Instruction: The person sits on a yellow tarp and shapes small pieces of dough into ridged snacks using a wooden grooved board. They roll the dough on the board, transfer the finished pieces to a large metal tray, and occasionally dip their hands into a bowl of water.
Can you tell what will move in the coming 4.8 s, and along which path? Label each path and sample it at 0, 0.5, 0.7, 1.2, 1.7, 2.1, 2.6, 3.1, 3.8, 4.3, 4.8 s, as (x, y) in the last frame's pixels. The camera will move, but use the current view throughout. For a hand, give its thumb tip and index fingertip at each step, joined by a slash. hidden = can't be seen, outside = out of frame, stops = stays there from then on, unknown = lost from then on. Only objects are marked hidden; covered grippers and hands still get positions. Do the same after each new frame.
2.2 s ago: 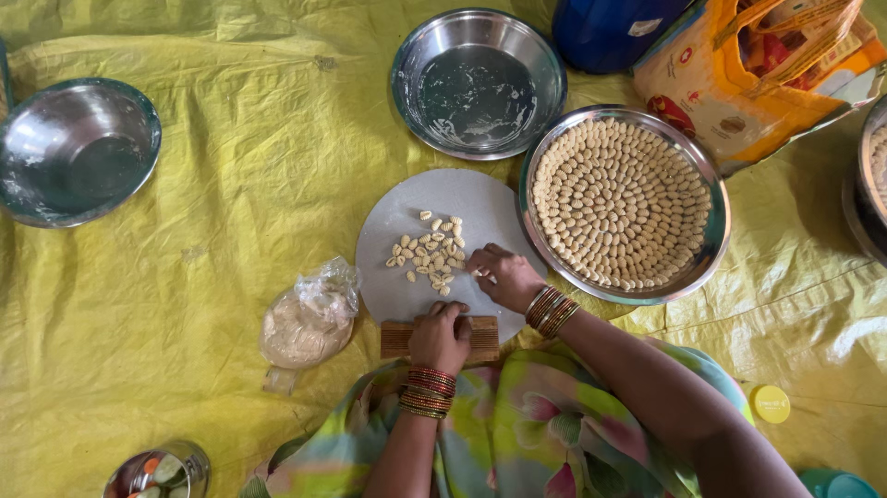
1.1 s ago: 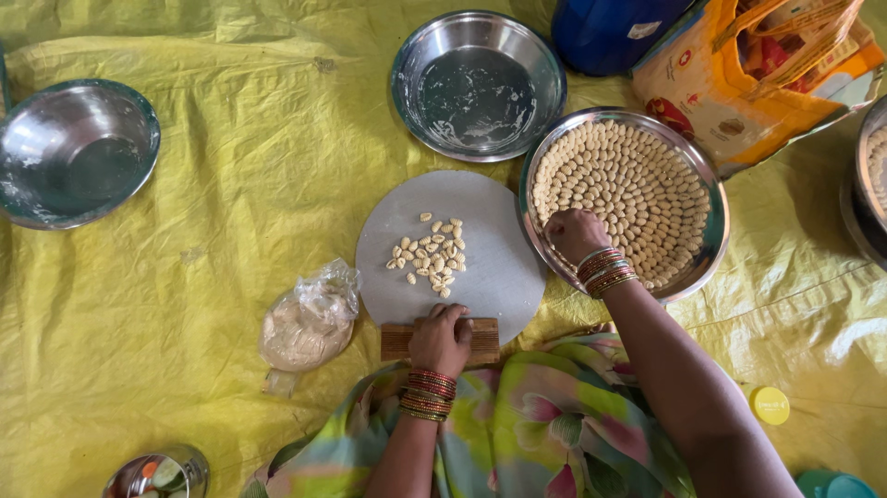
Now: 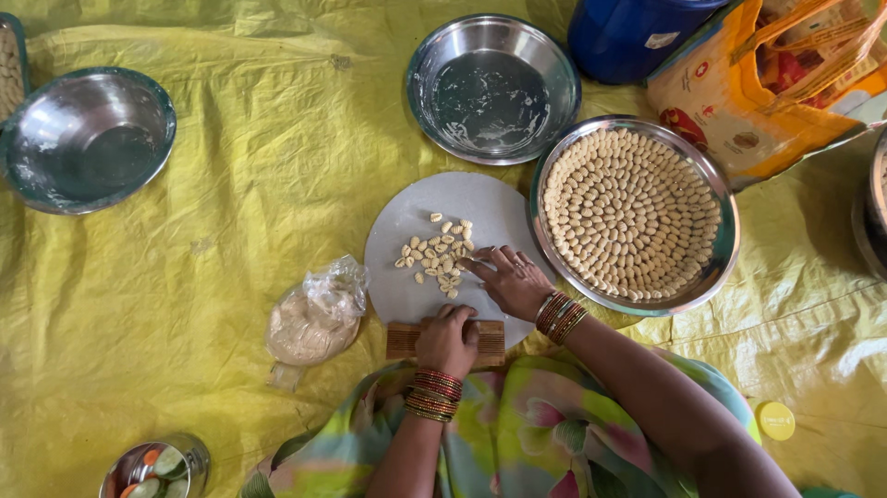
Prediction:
ridged dough piece: hidden hidden (468, 272) (467, 267) (453, 284) (455, 282) (567, 224) (552, 231) (552, 226) hidden hidden
ridged dough piece: (452, 293) (452, 293) (452, 293) (452, 293) (448, 295) (445, 293) (452, 298) (453, 301) (460, 303) (454, 300) (490, 259)
left hand: (474, 327)/(472, 315) (474, 326)/(472, 315) (474, 326)/(471, 315) (470, 318)/(467, 301) (456, 298)/(451, 285) (448, 300)/(445, 283) (457, 302)/(454, 288) (457, 304)/(456, 292) (459, 306)/(462, 295) (451, 304)/(452, 285) (458, 305)/(457, 286)
right hand: (485, 290)/(460, 259) (470, 285)/(460, 262) (472, 282)/(464, 265) (474, 274)/(469, 259) (464, 286)/(455, 285) (469, 276)/(460, 276) (569, 220)/(567, 221) (561, 226)/(559, 230) (554, 224)/(558, 227) (470, 307)/(447, 294) (498, 259)/(489, 251)

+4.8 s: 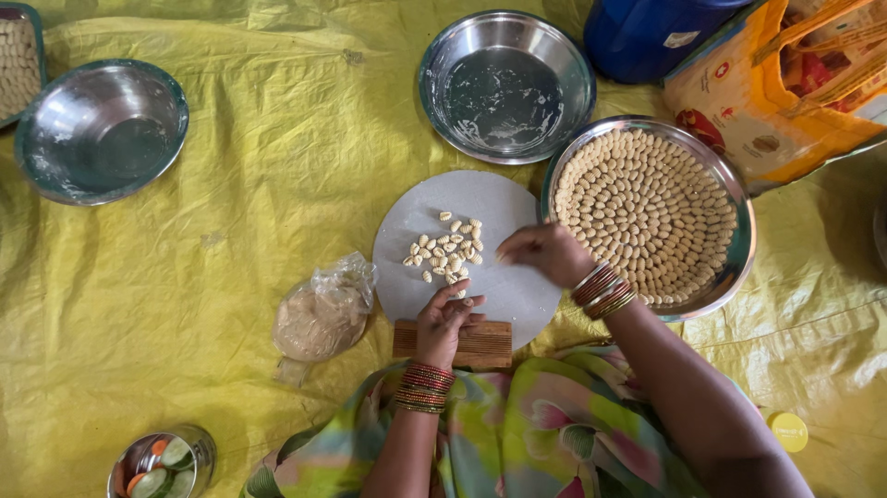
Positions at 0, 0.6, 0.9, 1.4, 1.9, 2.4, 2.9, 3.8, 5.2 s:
ridged dough piece: (502, 257) (565, 230) (562, 229) (562, 226) hidden hidden hidden hidden hidden
ridged dough piece: hidden hidden hidden hidden hidden hidden (470, 252) (469, 249) (459, 269)
right hand: (510, 258)/(501, 249) (566, 225)/(566, 225) (570, 225)/(566, 227) (568, 222)/(565, 224) (517, 242)/(525, 242) (475, 271)/(475, 245) (477, 258)/(475, 249) (475, 253)/(470, 243) (470, 269)/(463, 260)

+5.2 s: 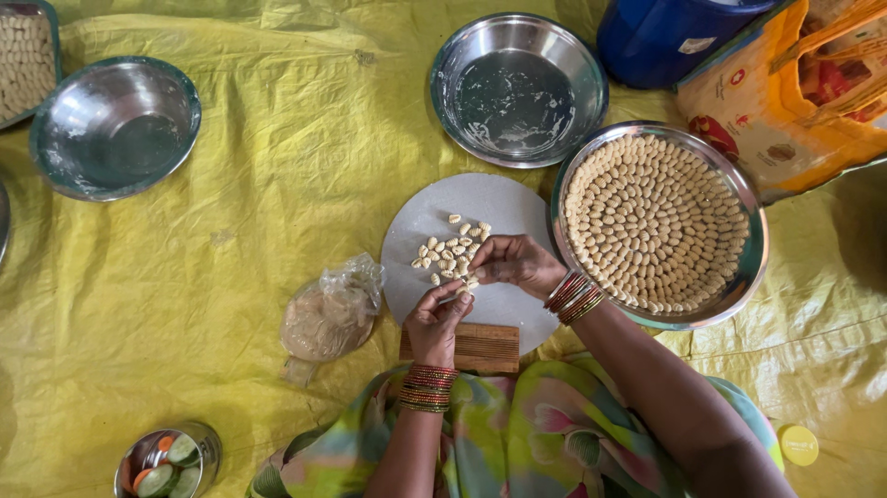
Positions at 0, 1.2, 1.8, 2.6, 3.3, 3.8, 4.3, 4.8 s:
ridged dough piece: (470, 273) (570, 216) hidden hidden hidden hidden hidden hidden
ridged dough piece: (463, 293) (476, 300) (470, 285) (574, 212) (571, 210) stops
right hand: (481, 273)/(474, 263) (582, 217)/(572, 214) (478, 295)/(466, 278) (576, 213)/(575, 205) (585, 211)/(571, 209) (576, 212)/(571, 203) (571, 222)/(573, 205) (571, 222)/(572, 207)

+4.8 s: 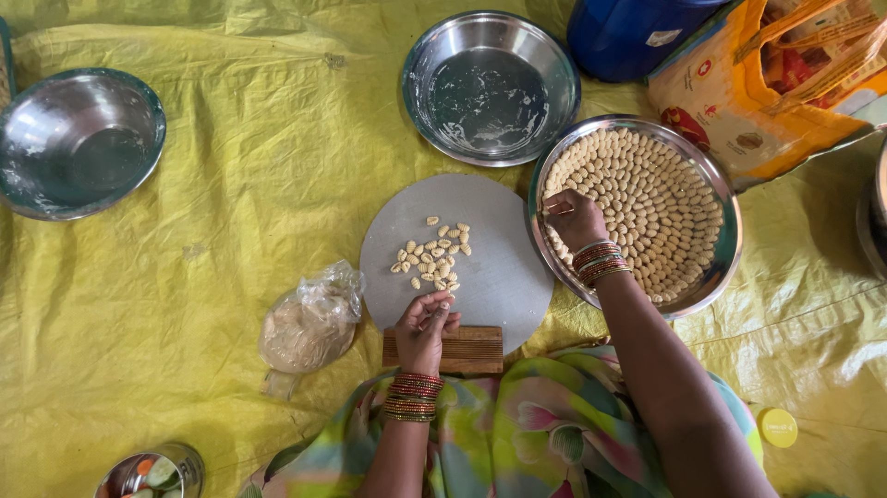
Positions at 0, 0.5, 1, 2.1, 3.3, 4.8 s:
left hand: (446, 303)/(447, 295) (447, 303)/(448, 294) (447, 303)/(448, 294) (446, 303)/(447, 294) (445, 304)/(447, 295) (366, 319)/(361, 304)
right hand: (549, 220)/(549, 204) (549, 222)/(549, 203) (549, 222)/(551, 198) (553, 210)/(553, 210) (555, 213)/(551, 212) (472, 271)/(470, 245)

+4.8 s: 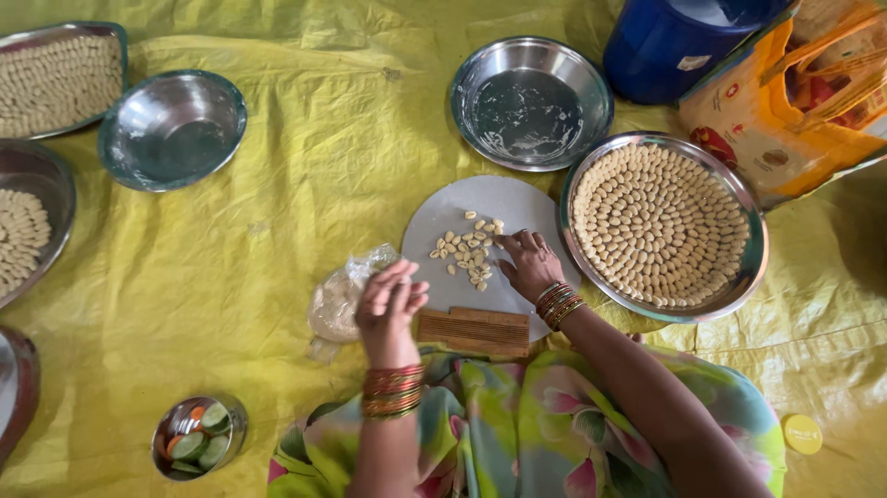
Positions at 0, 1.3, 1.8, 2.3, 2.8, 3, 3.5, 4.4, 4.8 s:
ridged dough piece: (491, 241) (492, 250) (575, 220) (729, 252) (719, 260) (665, 271) (534, 296) hidden hidden
left hand: (404, 282)/(401, 270) (431, 278)/(431, 269) (440, 280)/(441, 272) (441, 282)/(443, 276) (443, 281)/(445, 277) (442, 281)/(445, 276) (428, 281)/(425, 273) (432, 271)/(416, 256) (434, 269)/(416, 253)
right hand: (499, 264)/(499, 240) (498, 259)/(495, 251) (584, 223)/(579, 217) (745, 247)/(744, 240) (729, 253)/(728, 248) (686, 250)/(674, 243) (533, 298)/(528, 295) (529, 157)/(527, 152) (493, 158)/(502, 153)

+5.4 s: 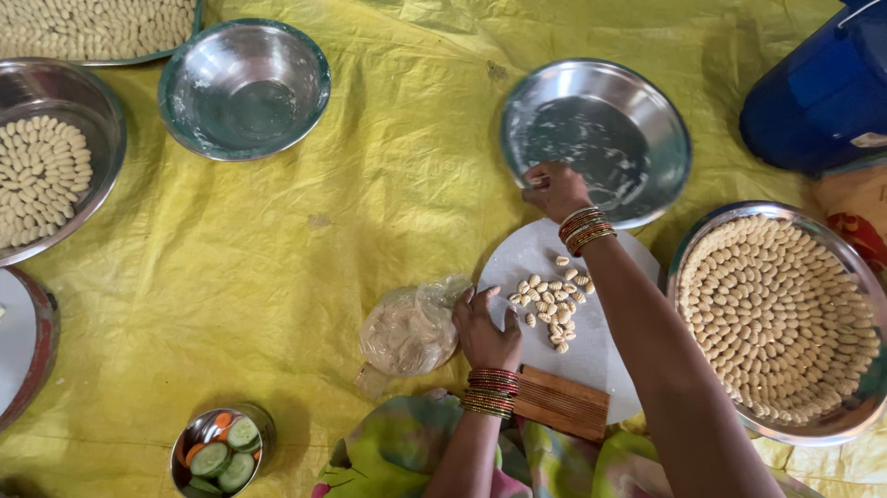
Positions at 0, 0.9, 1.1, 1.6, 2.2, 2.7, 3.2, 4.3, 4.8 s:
shallow steel basin with flour smears: (596, 144) (573, 139) stops
ridged dough piece: hidden (607, 298) (617, 287) (605, 128) stops
ridged dough piece: hidden hidden (591, 290) (593, 288) (610, 176) (589, 108) stops
ridged dough piece: (561, 260) (561, 260) (561, 260) (561, 260) (561, 260) (561, 260) (561, 260) (568, 263) (598, 212)
right hand: (525, 197)/(533, 176) (596, 288)/(602, 278) (600, 277)/(606, 265) (598, 294)/(599, 272) (632, 215)/(639, 200) (587, 294)/(589, 282) (597, 272)/(595, 257) (564, 273)/(564, 252) (603, 218)/(608, 208)

